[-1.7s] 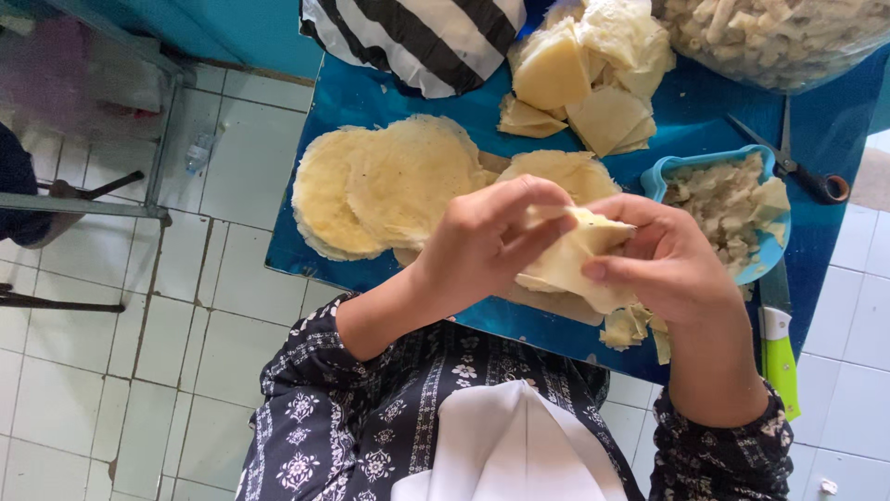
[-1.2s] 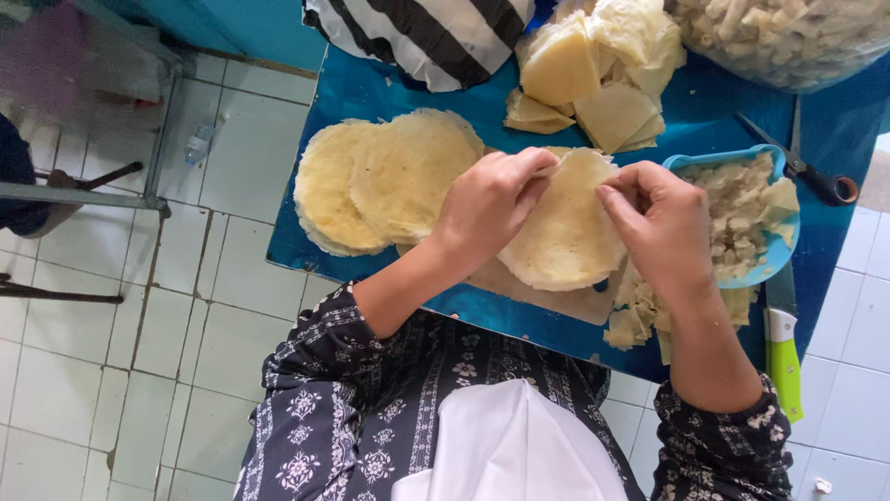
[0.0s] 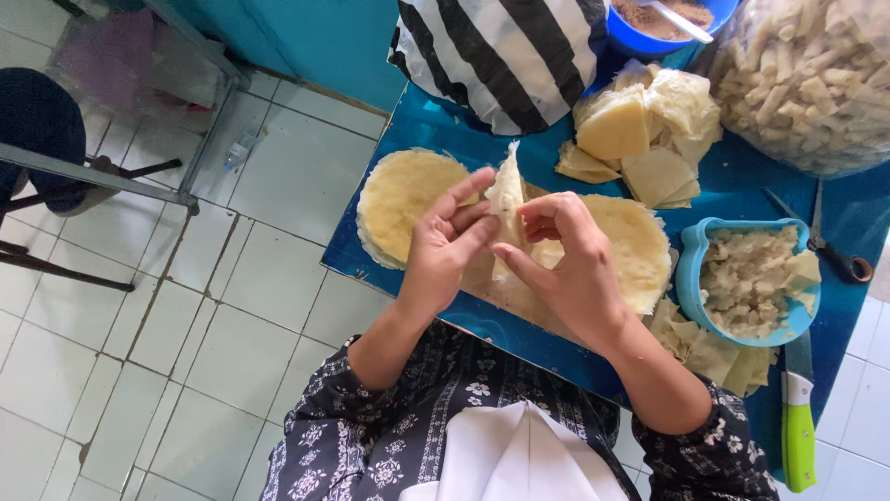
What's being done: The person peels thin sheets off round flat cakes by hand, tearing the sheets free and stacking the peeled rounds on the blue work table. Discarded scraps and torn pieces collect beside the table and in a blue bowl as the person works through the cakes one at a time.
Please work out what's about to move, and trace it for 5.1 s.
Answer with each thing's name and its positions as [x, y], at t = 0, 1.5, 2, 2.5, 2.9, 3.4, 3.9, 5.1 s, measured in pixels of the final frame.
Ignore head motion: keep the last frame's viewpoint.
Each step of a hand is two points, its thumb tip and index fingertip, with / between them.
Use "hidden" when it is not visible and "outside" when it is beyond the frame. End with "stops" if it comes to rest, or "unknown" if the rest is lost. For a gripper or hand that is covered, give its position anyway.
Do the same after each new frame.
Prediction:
thin round pastry sheet: hidden hidden hidden [474, 185] [479, 188] [533, 198] [513, 238] [618, 272]
thin round pastry sheet: [506, 209] [511, 210] [463, 207] [476, 195] [478, 196] [403, 180] [468, 246] [467, 226]
left hand: [492, 220]/[491, 176] [507, 256]/[503, 248] [474, 233]/[480, 224] [434, 215]/[448, 205] [439, 207]/[459, 188] [328, 160]/[330, 135] [464, 223]/[483, 197] [591, 227]/[582, 216]
right hand: [501, 244]/[523, 212] [528, 227]/[529, 211] [514, 239]/[515, 226] [544, 209]/[542, 204] [543, 196]/[543, 183] [623, 197]/[614, 171] [506, 278]/[509, 209] [640, 243]/[646, 242]

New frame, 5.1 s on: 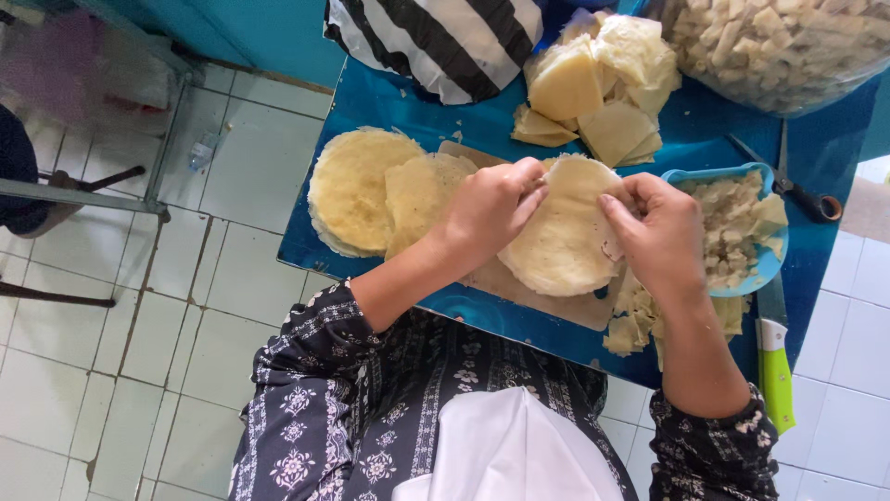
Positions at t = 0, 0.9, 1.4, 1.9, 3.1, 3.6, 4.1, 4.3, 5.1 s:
thin round pastry sheet: [563, 227] [517, 191] stops
thin round pastry sheet: hidden hidden hidden hidden hidden [483, 214] [529, 213] [661, 220] [550, 266]
thin round pastry sheet: [424, 199] [418, 196] [423, 207] [455, 246] [474, 202] [463, 221] [415, 220] [327, 185] [416, 192]
left hand: [549, 186]/[540, 175] [366, 218]/[389, 236] [401, 216]/[417, 196] [422, 218]/[424, 189] [450, 236]/[452, 220] [433, 234]/[439, 224] [336, 200]/[365, 174] [294, 182]/[318, 162] [542, 240]/[549, 243]
right hand: [603, 198]/[609, 196] [452, 234]/[448, 223] [456, 281]/[450, 264] [495, 232]/[488, 216] [469, 243]/[467, 229] [511, 210]/[514, 206] [614, 198]/[595, 187] [731, 216]/[710, 208] [605, 279]/[595, 261]

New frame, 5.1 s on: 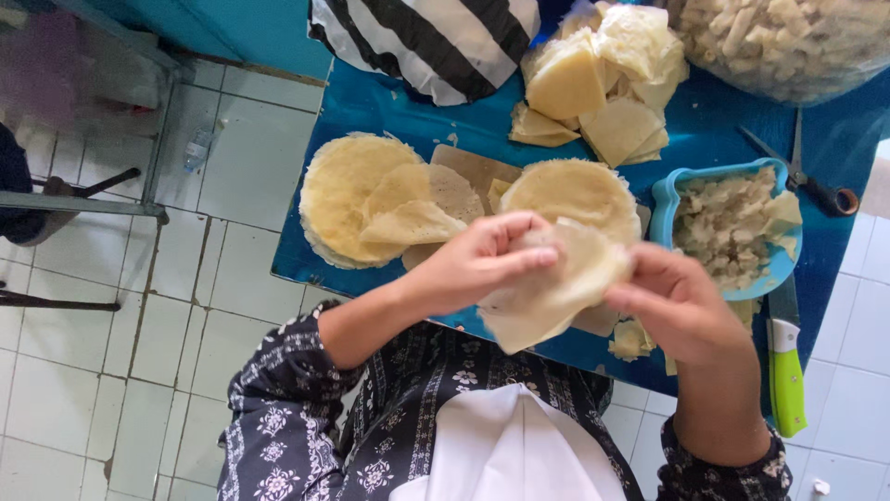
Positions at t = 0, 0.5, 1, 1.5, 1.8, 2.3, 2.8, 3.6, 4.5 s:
thin round pastry sheet: [556, 285] [575, 239] [568, 236] [541, 206] [541, 206] [541, 206] [541, 206] hidden hidden
thin round pastry sheet: [420, 206] [420, 206] [420, 206] [424, 209] [419, 224] [518, 263] [639, 195] [549, 229] [502, 255]
stack of round pastry sheets: [348, 192] [348, 192] [348, 192] [348, 192] [348, 192] [348, 192] [348, 192] [348, 192] [342, 166]
left hand: [547, 253]/[554, 254] [566, 197]/[555, 192] [555, 187]/[538, 185] [407, 157]/[403, 146] [424, 234]/[414, 203] [492, 250]/[518, 212] [561, 206]/[575, 194] [480, 253]/[499, 238] [331, 216]/[310, 172]
right hand: [614, 288]/[602, 268] [617, 231]/[624, 218] [618, 212]/[626, 211] [490, 253]/[489, 234] [460, 251]/[458, 235] [573, 257]/[558, 203] [674, 224]/[705, 194] [609, 279]/[585, 266] [387, 192]/[391, 190]

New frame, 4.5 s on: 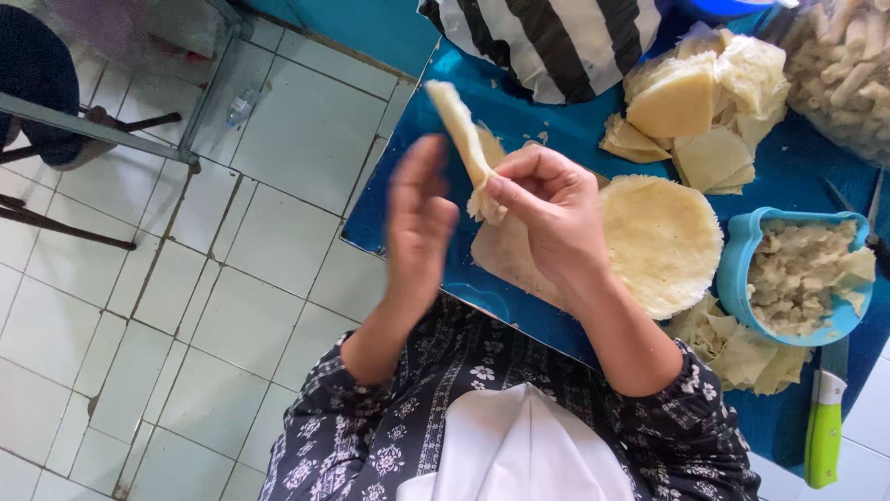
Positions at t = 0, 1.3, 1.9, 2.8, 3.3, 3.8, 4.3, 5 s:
stack of round pastry sheets: [470, 150] [449, 159] [500, 205] stops
thin round pastry sheet: hidden hidden hidden hidden [593, 248] [607, 263] [822, 212] [645, 249]
thin round pastry sheet: hidden [587, 174] [737, 252] [623, 222] [558, 251] [515, 215] [426, 216] [433, 215]
left hand: [438, 198]/[420, 151] [382, 151]/[418, 132] [511, 179]/[492, 136] [594, 289]/[611, 234] [521, 208]/[550, 203] [449, 162]/[479, 154] [378, 154]/[405, 161] [398, 157]/[417, 162]
right hand: [489, 185]/[492, 183] [675, 185]/[669, 182] [795, 273]/[793, 273] [604, 268]/[612, 258] [661, 253]/[659, 252] [665, 295]/[656, 267] [752, 278]/[759, 269] [649, 315]/[628, 289]

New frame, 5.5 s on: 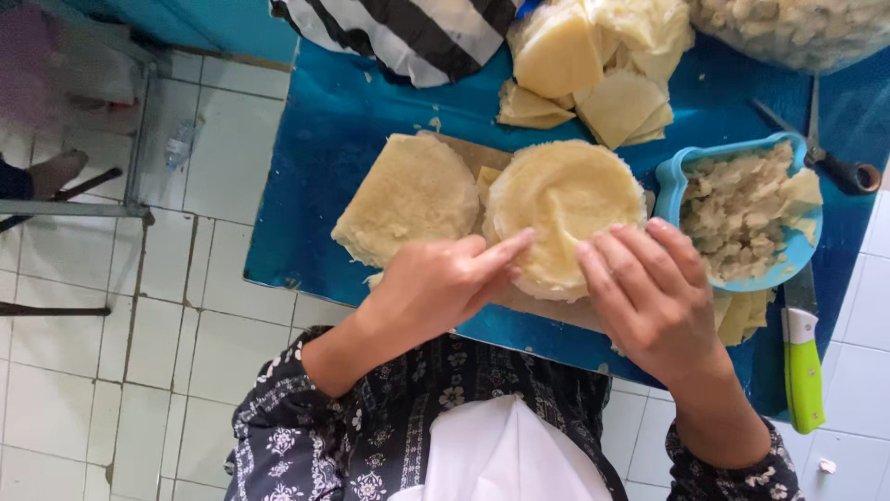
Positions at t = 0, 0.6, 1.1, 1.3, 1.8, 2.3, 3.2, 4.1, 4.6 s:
thin round pastry sheet: [567, 216] [565, 224] [561, 222] [563, 224] [563, 236] stops
thin round pastry sheet: [375, 281] hidden hidden hidden [530, 285] [507, 338] [455, 393] [454, 362] [459, 358]
left hand: [510, 276]/[528, 234] [517, 270]/[524, 249] [514, 291]/[537, 276] [523, 299]/[543, 275] [489, 284]/[499, 229] [475, 336]/[484, 308] [449, 394]/[455, 375] [444, 365]/[448, 363] [449, 374]/[455, 357]
right hand: [598, 275]/[586, 246] [646, 264]/[637, 254] [616, 176]/[626, 176] [620, 174]/[629, 175] [560, 278]/[549, 251] [556, 316]/[556, 306] [462, 384]/[474, 382] [464, 378]/[466, 374] [468, 366]/[463, 357]

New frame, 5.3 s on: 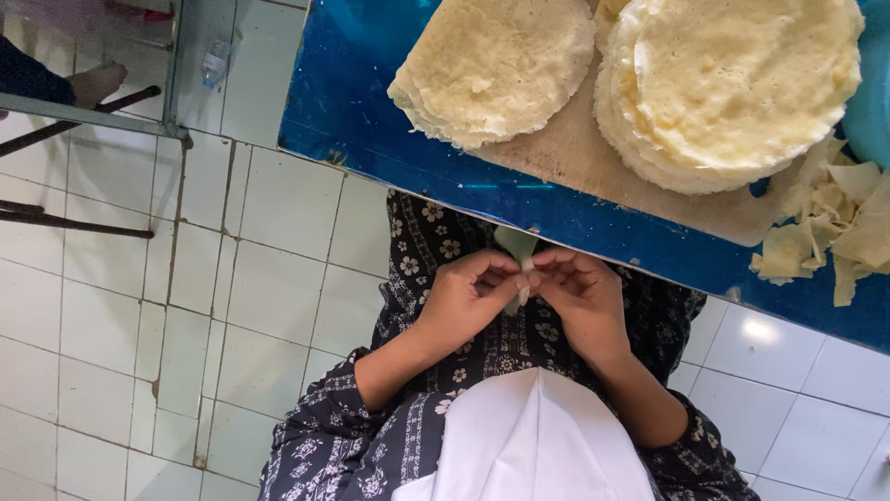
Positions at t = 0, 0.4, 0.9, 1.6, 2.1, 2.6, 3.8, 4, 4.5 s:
thin round pastry sheet: [520, 264] [521, 262] [519, 264] [515, 266] [477, 298] [565, 181] [612, 66] [608, 68] [605, 100]
left hand: [519, 280]/[520, 272] [518, 278]/[520, 268] [509, 266]/[511, 258] [497, 234]/[499, 212] [482, 277]/[490, 272] [534, 238]/[560, 186] [601, 143]/[587, 122] [573, 145]/[571, 138] [545, 135]/[560, 113]
right hand: [534, 278]/[535, 261] [533, 279]/[541, 249] [535, 276]/[539, 250] [534, 279]/[536, 239] [555, 312]/[558, 295] [594, 267]/[609, 245] [654, 128]/[635, 107] [616, 156]/[620, 110] [655, 133]/[677, 81]

